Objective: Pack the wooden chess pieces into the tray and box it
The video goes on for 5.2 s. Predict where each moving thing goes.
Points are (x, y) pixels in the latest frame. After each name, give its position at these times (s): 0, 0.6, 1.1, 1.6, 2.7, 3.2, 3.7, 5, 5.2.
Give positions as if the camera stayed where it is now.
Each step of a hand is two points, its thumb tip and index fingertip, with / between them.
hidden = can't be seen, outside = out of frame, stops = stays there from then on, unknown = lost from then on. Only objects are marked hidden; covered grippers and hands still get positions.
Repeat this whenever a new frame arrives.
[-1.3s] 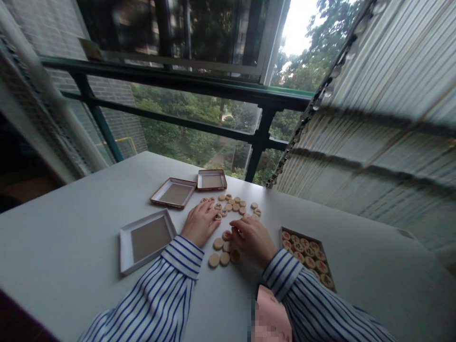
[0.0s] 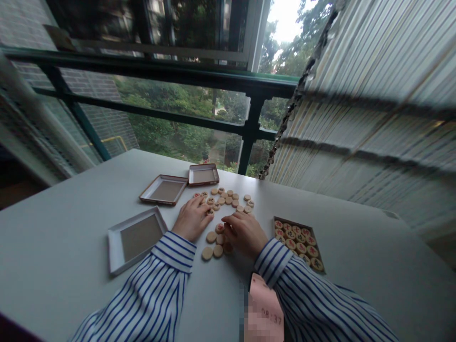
round wooden chess piece: (210, 201) (211, 204) (212, 204) (215, 204) (226, 211) (237, 218) (245, 224) (275, 229) (273, 228)
left hand: (212, 215)/(213, 209) (214, 212)/(213, 202) (217, 208)/(215, 200) (219, 208)/(216, 199) (230, 216)/(226, 206) (243, 227)/(239, 214) (251, 232)/(248, 220) (279, 231)/(275, 223) (274, 227)/(271, 220)
right hand: (225, 226)/(222, 222) (226, 226)/(222, 223) (226, 225)/(222, 222) (230, 222)/(226, 219) (255, 216)/(247, 212) (276, 225)/(267, 220) (287, 227)/(277, 221) (292, 223)/(283, 221) (288, 226)/(280, 224)

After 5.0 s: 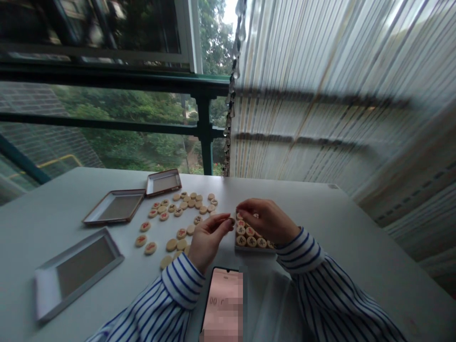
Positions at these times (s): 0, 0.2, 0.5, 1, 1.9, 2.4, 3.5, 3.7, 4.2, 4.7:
round wooden chess piece: (232, 221) (230, 220) (230, 220) (231, 220) (230, 219) (230, 218) (237, 212) (240, 211) (241, 216) (241, 217)
left hand: (232, 222)/(230, 215) (227, 220)/(228, 214) (227, 220)/(228, 214) (228, 220)/(229, 218) (226, 220)/(227, 215) (227, 221)/(227, 215) (231, 227)/(232, 222) (233, 231)/(235, 226) (234, 234)/(239, 228) (233, 234)/(238, 229)
right hand: (242, 212)/(236, 212) (239, 216)/(234, 215) (234, 219)/(230, 219) (235, 219)/(230, 219) (235, 219)/(228, 217) (232, 225)/(228, 217) (238, 219)/(235, 212) (240, 217)/(238, 212) (239, 221)/(242, 220) (241, 222)/(242, 221)

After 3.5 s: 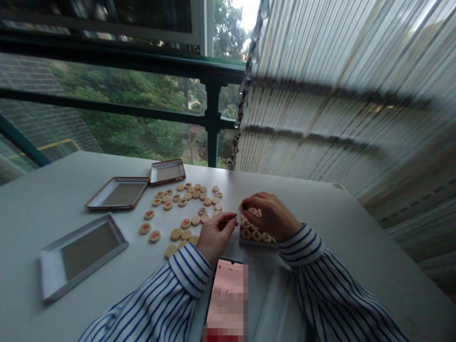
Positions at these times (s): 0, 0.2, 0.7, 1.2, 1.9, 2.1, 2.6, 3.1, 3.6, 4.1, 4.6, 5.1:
left hand: (238, 220)/(237, 216) (239, 225)/(241, 219) (240, 227)/(245, 222) (239, 227)/(244, 223) (239, 227)/(243, 223) (239, 227)/(243, 224) (239, 227)/(243, 224) (239, 227)/(244, 225) (241, 231)/(248, 223) stops
right hand: (245, 213)/(242, 206) (247, 211)/(245, 206) (244, 215)/(247, 214) (246, 216)/(247, 215) (248, 217)/(246, 216) (249, 215)/(244, 212) (249, 218)/(243, 214) stops

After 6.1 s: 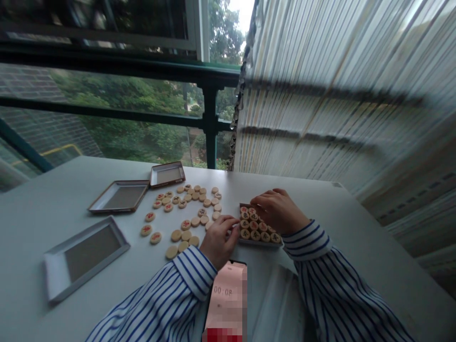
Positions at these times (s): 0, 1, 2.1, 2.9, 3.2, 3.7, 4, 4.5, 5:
round wooden chess piece: (188, 187) (188, 187) (188, 187) (189, 187) (189, 186) (189, 184) (187, 179) (187, 180) (198, 184)
left hand: (238, 227)/(242, 223) (208, 206)/(210, 201) (170, 207)/(169, 194) (175, 209)/(171, 196) (176, 210)/(172, 197) (175, 208)/(171, 196) (173, 206)/(170, 195) (168, 202)/(169, 193) (172, 202)/(177, 197)
right hand: (256, 207)/(252, 207) (261, 198)/(254, 195) (223, 194)/(219, 193) (187, 186)/(191, 185) (188, 188)/(192, 188) (188, 184)/(192, 185) (186, 181)/(190, 182) (186, 183)/(189, 180) (196, 188)/(199, 184)

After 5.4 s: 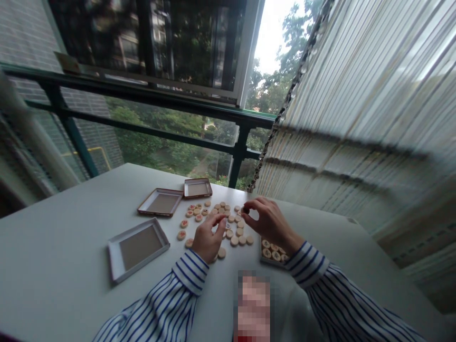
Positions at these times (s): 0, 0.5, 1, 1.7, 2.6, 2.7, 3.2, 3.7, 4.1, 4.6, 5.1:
round wooden chess piece: (246, 210) (260, 220) (262, 226) (263, 232) (263, 232) (263, 232) (275, 223) (272, 218) (273, 219) (273, 222) (271, 222)
left hand: (224, 220)/(227, 216) (246, 227)/(248, 223) (262, 226)/(264, 226) (262, 231)/(262, 230) (259, 231)/(260, 229) (258, 231)/(259, 229) (266, 251)/(269, 243) (266, 258)/(269, 248) stops
right hand: (243, 214)/(244, 210) (258, 226)/(257, 220) (262, 233)/(262, 226) (262, 237)/(262, 232) (263, 240)/(260, 232) (264, 239)/(261, 231) (275, 230)/(272, 222) (273, 222)/(270, 216) (274, 224)/(271, 218) (272, 225)/(271, 221) (271, 226)/(270, 223)

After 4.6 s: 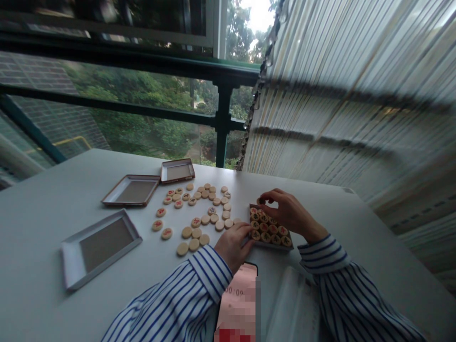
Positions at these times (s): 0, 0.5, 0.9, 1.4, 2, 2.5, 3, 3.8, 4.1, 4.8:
round wooden chess piece: (261, 201) (260, 202) (260, 203) (260, 207) stops
right hand: (261, 205)/(260, 200) (261, 206)/(259, 202) (259, 208)/(257, 203) (258, 210)/(257, 205) (257, 210)/(258, 210) stops

